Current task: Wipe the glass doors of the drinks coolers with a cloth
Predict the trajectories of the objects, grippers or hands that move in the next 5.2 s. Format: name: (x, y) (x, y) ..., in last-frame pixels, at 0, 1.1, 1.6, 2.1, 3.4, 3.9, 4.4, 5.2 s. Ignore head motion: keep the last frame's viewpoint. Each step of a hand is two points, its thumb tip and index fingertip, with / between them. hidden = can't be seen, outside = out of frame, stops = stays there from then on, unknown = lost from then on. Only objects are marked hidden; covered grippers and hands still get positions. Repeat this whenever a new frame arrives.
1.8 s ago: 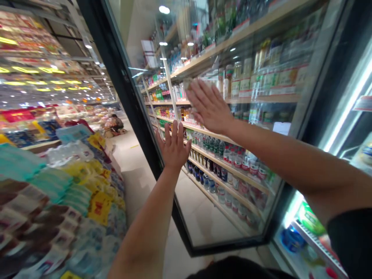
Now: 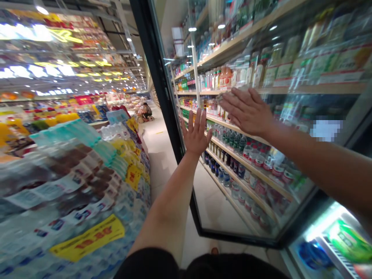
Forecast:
small pale patterned cloth: (234, 102) hidden hidden (281, 51) outside (333, 91) (275, 114) (266, 79)
black-framed glass cooler door: hidden hidden (197, 95) (240, 105) (264, 100) (254, 103) (243, 98) (235, 96)

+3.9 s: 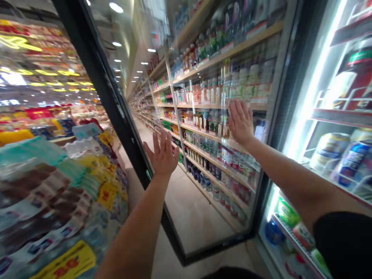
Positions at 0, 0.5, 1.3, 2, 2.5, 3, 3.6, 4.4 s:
small pale patterned cloth: (239, 113) (212, 128) (204, 105) (173, 114) (171, 114) (221, 141) (242, 139) (203, 146)
black-framed glass cooler door: (201, 120) (192, 117) (189, 116) (190, 116) (190, 119) (196, 111) (197, 107) (206, 110)
left hand: (177, 147)/(168, 133) (178, 148)/(168, 133) (176, 144)/(168, 130) (175, 142)/(166, 129) (175, 142)/(166, 129) (176, 141)/(167, 129) (175, 141)/(167, 129) (191, 149)/(181, 134)
right hand: (226, 125)/(225, 110) (207, 138)/(200, 125) (200, 119)/(191, 105) (180, 118)/(163, 109) (175, 115)/(161, 109) (222, 142)/(213, 137) (235, 147)/(232, 138) (200, 154)/(197, 140)

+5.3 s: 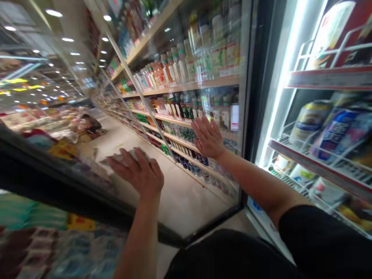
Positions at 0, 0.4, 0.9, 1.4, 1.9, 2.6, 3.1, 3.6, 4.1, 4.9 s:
small pale patterned cloth: (127, 161) (125, 162) (115, 163) (126, 165) (141, 173) (144, 205) (127, 186) (161, 167) (167, 162) (145, 146)
black-framed glass cooler door: (166, 97) (164, 116) (155, 110) (156, 107) (155, 105) (147, 100) (144, 101) (144, 101) (142, 102) (149, 100)
left hand: (159, 161)/(144, 148) (159, 164)/(146, 151) (152, 166)/(139, 153) (158, 169)/(145, 155) (165, 177)/(157, 166) (158, 197)/(151, 190) (149, 180)/(132, 173) (175, 167)/(167, 155) (181, 165)/(177, 152) (159, 155)/(154, 147)

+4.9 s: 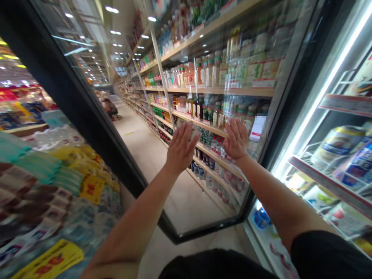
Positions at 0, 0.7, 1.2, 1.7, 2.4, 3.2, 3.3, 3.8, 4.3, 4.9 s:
small pale patterned cloth: (187, 133) (217, 141) (217, 142) (219, 142) (221, 126) (200, 111) (198, 99) (185, 88) (178, 92) (202, 120)
black-framed glass cooler door: (192, 97) (196, 95) (199, 98) (199, 103) (199, 106) (195, 111) stops
left hand: (192, 145)/(200, 135) (188, 145)/(194, 127) (162, 141)/(149, 121) (163, 139)/(151, 120) (162, 140)/(152, 120) (164, 143)/(152, 122) stops
right hand: (226, 139)/(225, 125) (224, 142)/(228, 126) (225, 143)/(224, 136) (214, 156)/(218, 141) (214, 137)/(218, 119) (191, 127)/(192, 104) (189, 121)/(190, 96) (174, 114)/(165, 86) (171, 117)/(158, 90) (194, 130)/(188, 109)

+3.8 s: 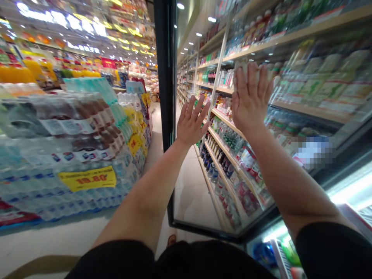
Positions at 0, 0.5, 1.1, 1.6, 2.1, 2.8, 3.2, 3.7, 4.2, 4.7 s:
small pale patterned cloth: (253, 81) (245, 83) (252, 114) (270, 129) (303, 133) (304, 126) (286, 106) (258, 107) (239, 108) (228, 140)
right hand: (233, 100)/(237, 75) (228, 102)/(229, 77) (241, 121)/(244, 101) (256, 133)/(265, 114) (291, 136)/(313, 117) (285, 135)/(305, 115) (265, 122)/(275, 100) (244, 121)/(249, 98) (230, 120)/(229, 99) (226, 148)/(218, 134)

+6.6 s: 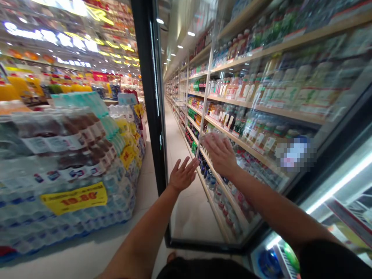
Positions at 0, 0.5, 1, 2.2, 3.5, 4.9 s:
small pale patterned cloth: (213, 144) (185, 152) (187, 122) (236, 143) (228, 157) (286, 156)
left hand: (194, 172)/(200, 163) (193, 173)/(199, 165) (194, 172)/(199, 163) (195, 172)/(200, 163) (205, 144)/(207, 128) (206, 144)/(208, 129)
right hand: (216, 149)/(207, 136) (190, 155)/(176, 149) (192, 132)/(177, 121) (234, 150)/(224, 137) (227, 159)/(220, 148) (272, 159)/(289, 145)

